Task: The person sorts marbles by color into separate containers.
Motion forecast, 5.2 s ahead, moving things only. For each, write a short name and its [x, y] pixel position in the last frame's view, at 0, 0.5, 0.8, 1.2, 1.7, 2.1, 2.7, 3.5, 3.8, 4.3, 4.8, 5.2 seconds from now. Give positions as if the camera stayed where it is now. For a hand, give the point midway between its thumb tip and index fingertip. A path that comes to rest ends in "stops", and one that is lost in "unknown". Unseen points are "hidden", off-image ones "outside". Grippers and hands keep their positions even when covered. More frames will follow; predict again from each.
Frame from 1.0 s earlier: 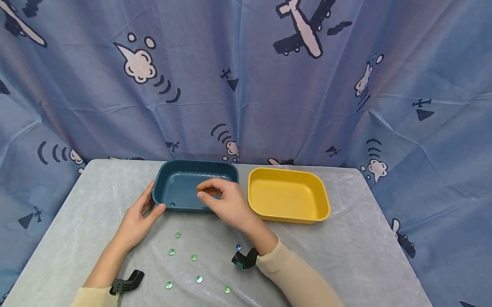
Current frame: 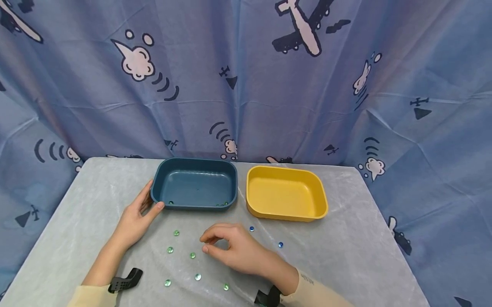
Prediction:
green glass marble: [226, 287] [226, 287] [226, 287] [226, 287] [226, 287] [226, 287] [226, 287] [226, 285] [225, 285] [225, 278] [224, 262] [221, 245]
right hand: [209, 246] [221, 263] [228, 276] [230, 282] [230, 284] [231, 284] [231, 287] [233, 287] [232, 287] [231, 280] [231, 264] [227, 246]

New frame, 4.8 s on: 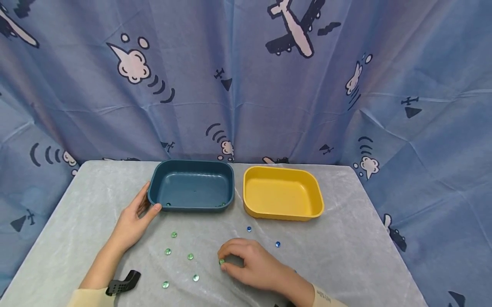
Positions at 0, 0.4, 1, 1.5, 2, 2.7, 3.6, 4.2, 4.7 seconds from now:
green glass marble: [221, 262] [218, 244] [218, 222] [216, 205] [214, 193] [213, 184] [212, 197] hidden hidden
right hand: [228, 264] [224, 246] [224, 223] [223, 206] [220, 193] [219, 183] [217, 182] [206, 194] [187, 215]

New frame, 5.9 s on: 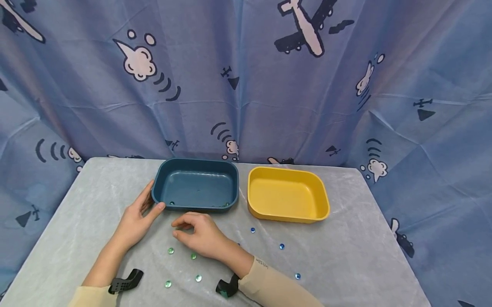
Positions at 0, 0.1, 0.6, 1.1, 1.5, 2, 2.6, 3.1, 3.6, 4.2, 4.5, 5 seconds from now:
green glass marble: hidden hidden hidden [178, 233] [177, 233] [178, 232] [175, 232] [174, 226] [191, 202] [210, 183] [219, 179] [223, 178]
right hand: [181, 229] [181, 228] [183, 229] [183, 233] [184, 232] [184, 232] [181, 232] [181, 226] [195, 205] [214, 185] [223, 179] [227, 178]

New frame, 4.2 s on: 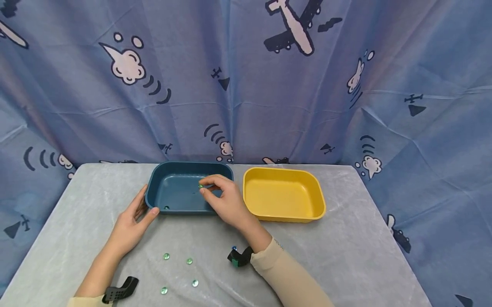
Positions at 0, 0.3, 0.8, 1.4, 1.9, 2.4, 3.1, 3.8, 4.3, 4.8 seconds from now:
green glass marble: [201, 186] [211, 181] [215, 180] [213, 206] stops
right hand: [208, 187] [217, 181] [221, 179] [220, 181] [214, 185] [204, 193] [183, 218] [171, 238] [168, 246] [170, 248]

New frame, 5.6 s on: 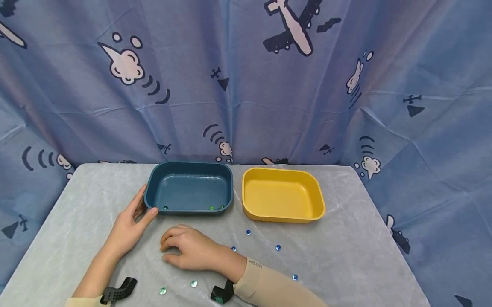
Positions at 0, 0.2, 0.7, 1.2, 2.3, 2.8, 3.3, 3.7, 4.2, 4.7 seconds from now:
green glass marble: [164, 258] [164, 256] [163, 256] [163, 255] [160, 256] [160, 252] [163, 243] [166, 236] [172, 224] [183, 209]
right hand: [171, 255] [171, 256] [172, 257] [172, 255] [168, 257] [168, 254] [170, 245] [173, 236] [179, 224] [189, 211]

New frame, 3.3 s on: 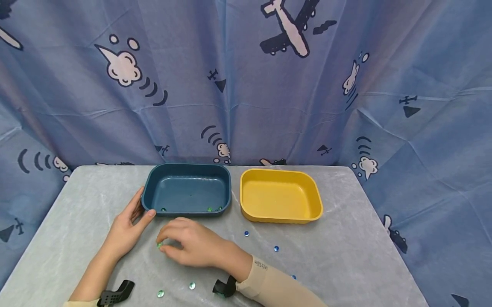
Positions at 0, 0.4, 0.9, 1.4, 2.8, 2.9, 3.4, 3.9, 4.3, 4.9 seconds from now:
green glass marble: [160, 245] [163, 237] [169, 225] [180, 210] [209, 183] [211, 183] [214, 205] stops
right hand: [168, 246] [171, 238] [177, 225] [187, 212] [216, 185] [217, 184] [219, 184] [221, 183] [217, 189] [204, 211]

